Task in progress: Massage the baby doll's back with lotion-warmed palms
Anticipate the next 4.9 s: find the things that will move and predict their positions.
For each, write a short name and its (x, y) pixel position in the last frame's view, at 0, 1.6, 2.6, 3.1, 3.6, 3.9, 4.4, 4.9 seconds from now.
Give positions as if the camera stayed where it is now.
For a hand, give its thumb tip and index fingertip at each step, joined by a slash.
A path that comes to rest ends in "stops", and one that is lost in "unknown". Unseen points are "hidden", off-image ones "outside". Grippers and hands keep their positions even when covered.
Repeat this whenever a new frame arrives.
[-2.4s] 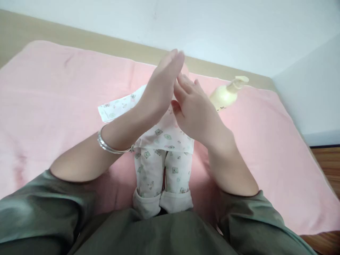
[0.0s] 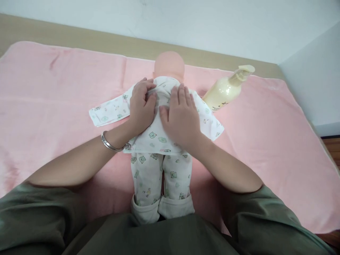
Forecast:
left hand: (156, 90)/(155, 87) (166, 89)/(162, 85) (163, 99)/(162, 85) (161, 92)/(157, 81) (160, 92)/(159, 81) (164, 97)/(162, 84) (164, 97)/(161, 81) (163, 90)/(162, 79)
right hand: (162, 105)/(172, 87) (164, 95)/(172, 84) (168, 96)/(176, 84) (164, 98)/(174, 83) (166, 96)/(174, 83) (167, 95)/(176, 81) (166, 96)/(175, 86) (162, 98)/(173, 87)

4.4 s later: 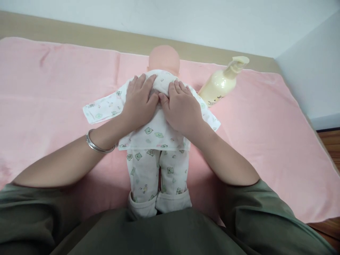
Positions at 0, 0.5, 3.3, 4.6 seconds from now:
left hand: (158, 92)/(156, 76) (157, 84)/(156, 74) (161, 88)/(156, 78) unknown
right hand: (161, 91)/(170, 81) (156, 92)/(168, 82) (160, 89)/(165, 74) (158, 91)/(157, 77)

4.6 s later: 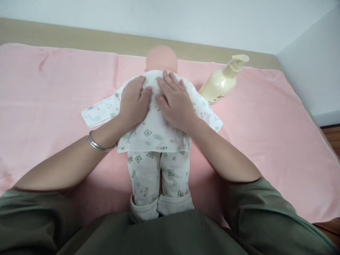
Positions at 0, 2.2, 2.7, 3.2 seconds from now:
right hand: (157, 93)/(156, 78) (158, 99)/(163, 80) (163, 86)/(168, 71) (154, 95)/(157, 77)

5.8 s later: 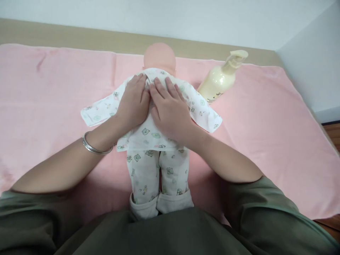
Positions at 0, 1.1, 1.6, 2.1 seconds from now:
right hand: (154, 104)/(149, 84) (160, 85)/(159, 67) (158, 94)/(150, 73) (157, 91)/(152, 66)

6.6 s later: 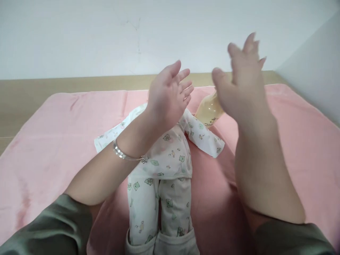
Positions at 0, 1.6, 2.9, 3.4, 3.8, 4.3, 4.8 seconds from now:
right hand: (216, 66)/(222, 57) (61, 220)/(46, 160) unknown

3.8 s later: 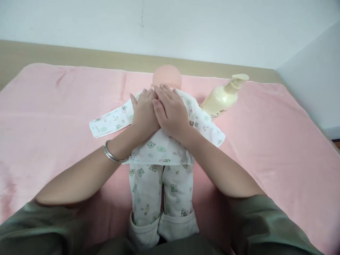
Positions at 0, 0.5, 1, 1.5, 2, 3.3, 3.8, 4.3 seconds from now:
right hand: (154, 99)/(149, 85) (159, 107)/(156, 89) (156, 113)/(147, 100) (152, 121)/(142, 109) (153, 123)/(148, 104) (164, 107)/(163, 91) (169, 102)/(172, 84) (160, 114)/(158, 95)

